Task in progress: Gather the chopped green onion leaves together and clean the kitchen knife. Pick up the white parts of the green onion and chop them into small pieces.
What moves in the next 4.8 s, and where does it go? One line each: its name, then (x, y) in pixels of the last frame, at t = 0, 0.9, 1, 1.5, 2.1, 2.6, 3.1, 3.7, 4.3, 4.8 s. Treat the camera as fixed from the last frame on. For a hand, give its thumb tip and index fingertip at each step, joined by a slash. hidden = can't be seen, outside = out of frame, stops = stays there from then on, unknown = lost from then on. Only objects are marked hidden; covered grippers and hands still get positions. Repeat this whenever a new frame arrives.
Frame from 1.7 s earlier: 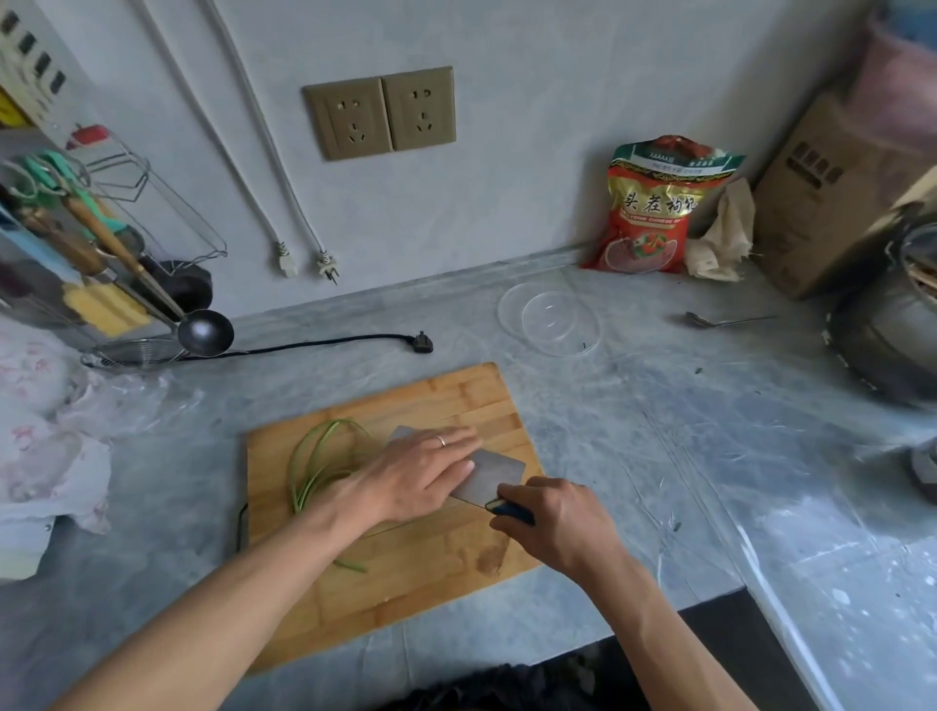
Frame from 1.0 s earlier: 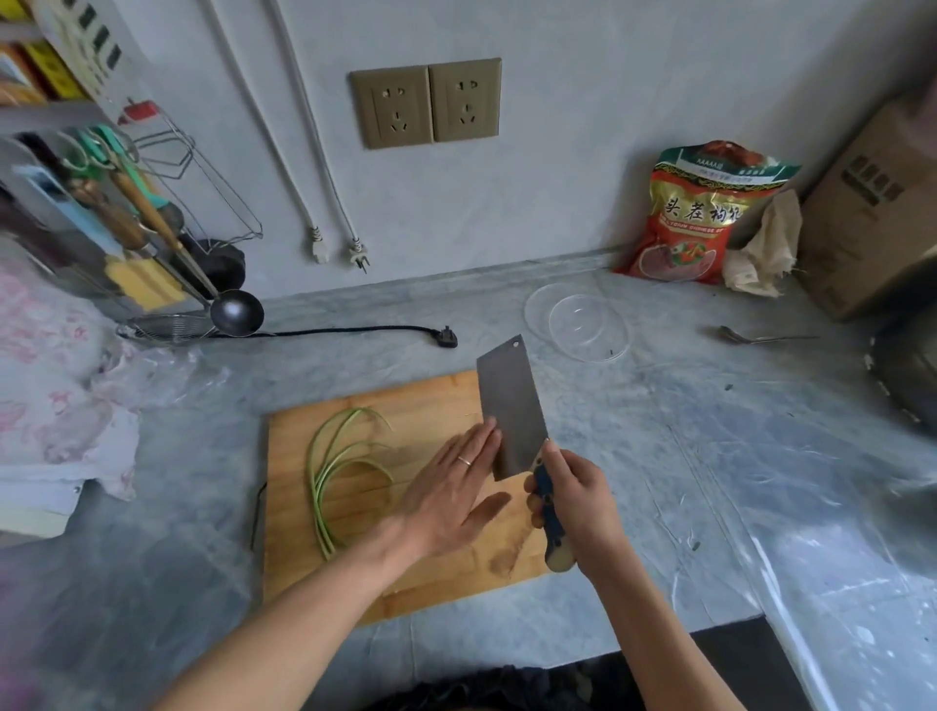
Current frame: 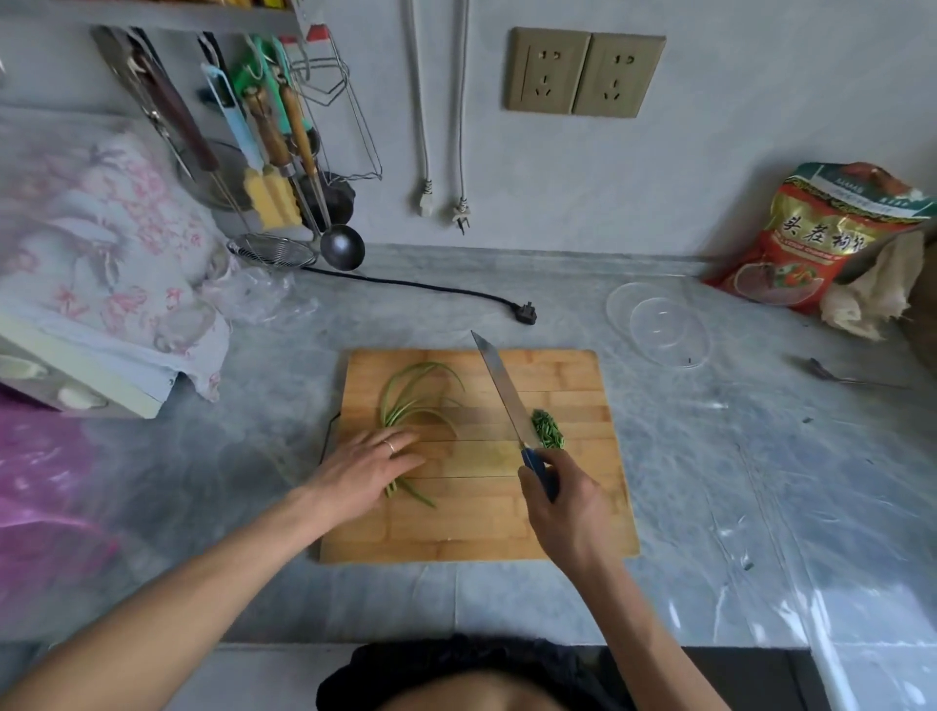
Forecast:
cleaver with blue handle: (514, 410) (459, 412) (458, 413) (434, 426) (425, 411) stops
bunch of long green onion stalks: (394, 419) (361, 418) (353, 422) (272, 440) (221, 463) (292, 462) (311, 455) (298, 445) (316, 476) (312, 481)
left hand: (370, 476)/(422, 453) (380, 440)/(392, 430) (374, 430)/(380, 419) (308, 416)/(320, 425) (263, 415)/(277, 409) (344, 430)/(348, 433) (339, 437)/(352, 418) (324, 428)/(323, 408) (322, 442)/(311, 429) (313, 430)/(302, 459)
right hand: (526, 466)/(527, 464) (473, 463)/(474, 462) (467, 462)/(472, 457) (442, 466)/(451, 457) (391, 444)/(389, 450) (397, 427)/(412, 440) (385, 412)/(404, 424) (396, 437)/(399, 459) (429, 437)/(410, 449) (395, 443)/(400, 449)

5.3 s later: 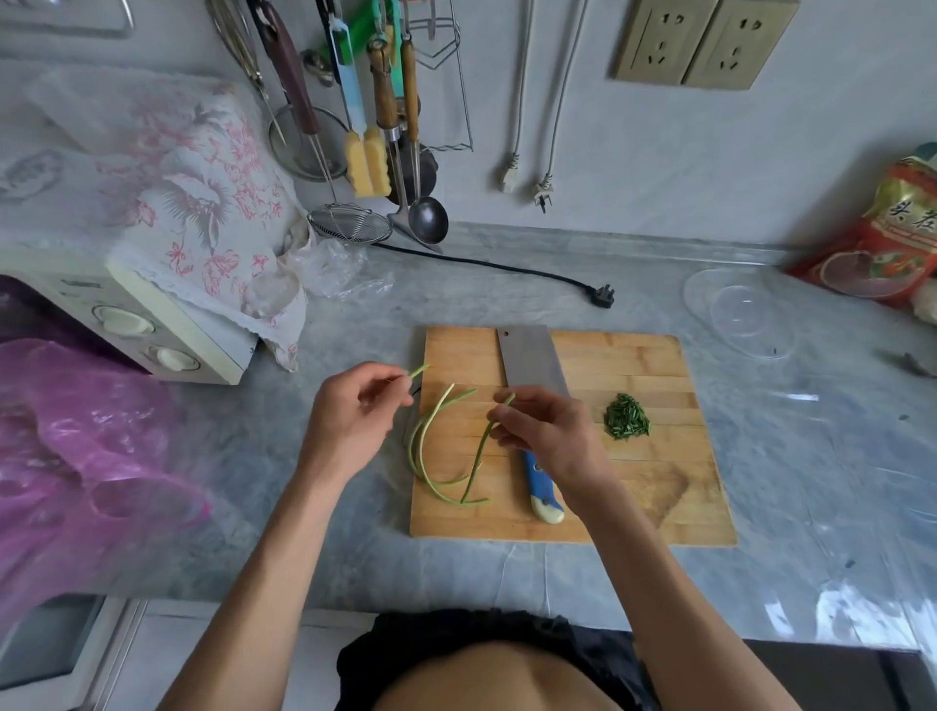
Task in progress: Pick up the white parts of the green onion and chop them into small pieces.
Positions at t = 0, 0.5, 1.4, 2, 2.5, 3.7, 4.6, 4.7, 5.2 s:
bunch of long green onion stalks: (423, 444) (426, 454) (406, 454) (383, 438) (407, 421) (377, 428) (401, 439) (396, 429) (392, 425)
left hand: (401, 383)/(408, 384) (437, 415)/(446, 414) (408, 419)/(422, 431) (371, 408)/(386, 419) (409, 406)/(419, 412) (387, 400)/(395, 417) (428, 412)/(430, 434) (427, 421)/(424, 437) (410, 439)/(399, 446)
right hand: (498, 410)/(494, 403) (462, 419)/(455, 405) (499, 410)/(491, 405) (450, 393)/(443, 384) (438, 406)/(441, 407) (443, 417)/(444, 413) (451, 403)/(443, 415) (458, 399)/(450, 412) (491, 400)/(484, 408)

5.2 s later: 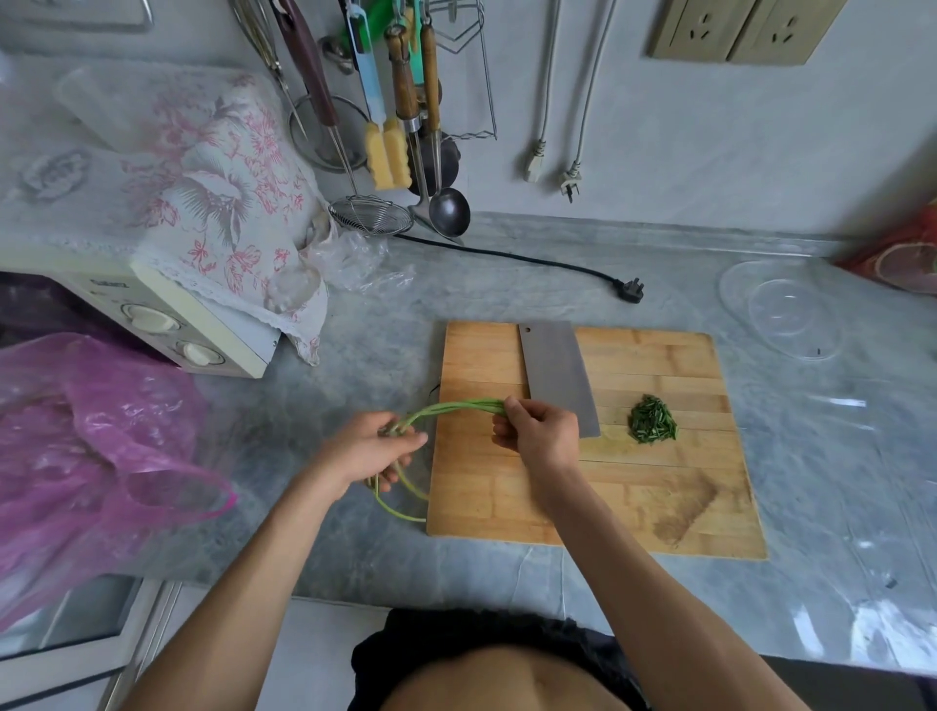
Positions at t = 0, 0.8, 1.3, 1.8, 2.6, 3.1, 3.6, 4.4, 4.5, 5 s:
cleaver with blue handle: (562, 393) (562, 393) (559, 393) (590, 388) (549, 402) (555, 398) (542, 397) (568, 402) (578, 391) (611, 407)
bunch of long green onion stalks: (410, 422) (462, 412) (459, 417) (471, 417) (482, 426) (485, 423) (482, 433) (495, 449) (501, 448) (505, 458)
left hand: (427, 436)/(416, 442) (483, 417)/(497, 402) (477, 421)/(486, 407) (486, 421)/(497, 409) (503, 423)/(507, 418) (504, 420)/(511, 417) (503, 430)/(511, 423) (511, 437)/(522, 425) (513, 431)/(524, 418) (516, 442)/(525, 422)
right hand: (511, 400)/(503, 406) (521, 395)/(520, 413) (535, 443)/(564, 436) (583, 437)/(597, 470) (567, 435)/(576, 486) (574, 422)/(572, 467) (569, 426)/(578, 474) (597, 410)/(601, 450) (601, 406)/(604, 445) (618, 422)/(626, 468)

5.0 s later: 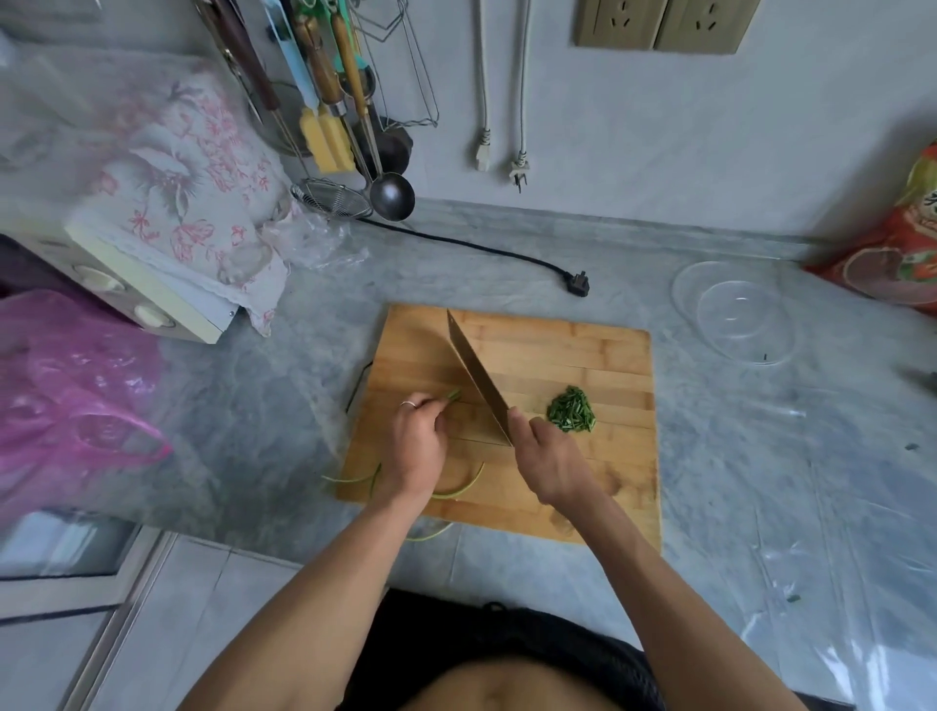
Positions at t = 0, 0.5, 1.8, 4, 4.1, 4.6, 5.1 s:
cleaver with blue handle: (485, 386) (447, 405) (454, 396) (445, 403) (445, 403) (436, 394) (421, 386)
bunch of long green onion stalks: (419, 435) (415, 445) (418, 448) (417, 449) (415, 450) stops
right hand: (508, 404)/(518, 452) (482, 428)/(511, 461) (481, 426)/(515, 475) (480, 435)/(505, 478) (478, 435)/(507, 478) (466, 423)/(502, 466) (453, 404)/(476, 442)

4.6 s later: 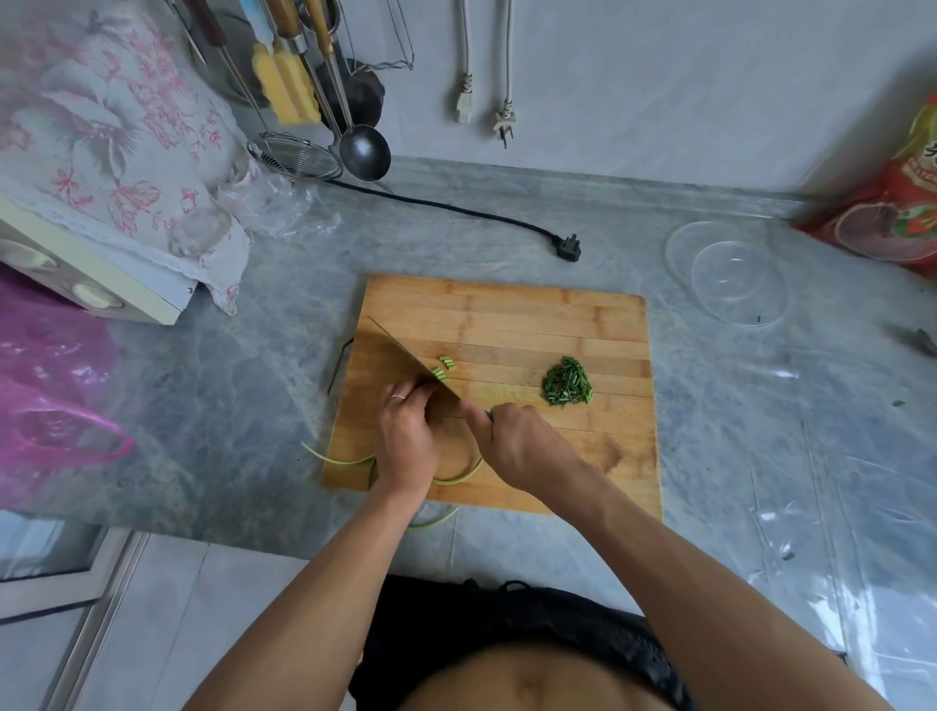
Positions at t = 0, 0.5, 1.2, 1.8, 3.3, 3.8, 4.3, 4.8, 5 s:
cleaver with blue handle: (427, 372) (410, 364) (429, 384) (416, 386) (416, 390) (418, 394) (407, 385) (420, 365) (421, 380)
left hand: (434, 402)/(436, 389) (431, 397)/(432, 388) (424, 404)/(429, 393) (429, 404)/(430, 397) (418, 406)/(425, 398) (421, 403)/(425, 396) (420, 404)/(423, 401) (414, 417)/(419, 404) (413, 419)/(418, 404)
right hand: (461, 401)/(501, 445) (446, 382)/(471, 420) (472, 405)/(497, 467) (461, 410)/(502, 453) (463, 412)/(503, 458) (464, 414)/(510, 453) (443, 405)/(480, 447) (460, 389)/(484, 434) (463, 408)/(502, 450)

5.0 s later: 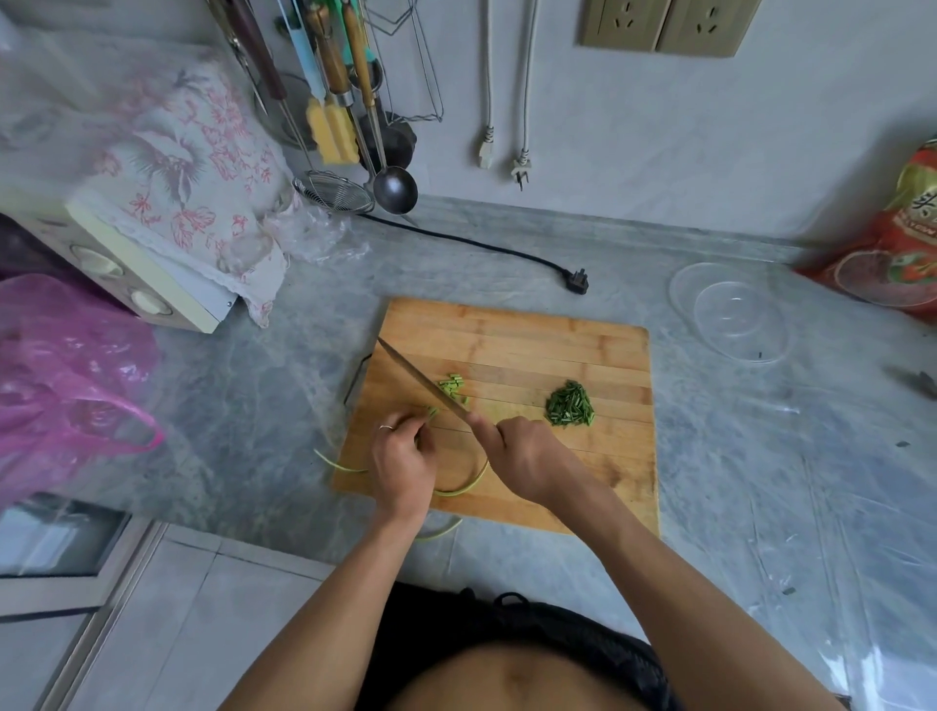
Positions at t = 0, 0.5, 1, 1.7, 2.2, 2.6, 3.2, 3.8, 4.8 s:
cleaver with blue handle: (432, 387) (424, 403) (413, 399) (424, 378) (420, 408) (418, 413) (405, 405) (412, 376) (415, 421)
right hand: (468, 416)/(503, 457) (465, 432)/(496, 479) (440, 425)/(475, 465) (454, 395)/(484, 442) (460, 432)/(507, 475) (456, 437)/(498, 480) (436, 430)/(470, 465) (449, 392)/(467, 442) (453, 441)/(499, 488)

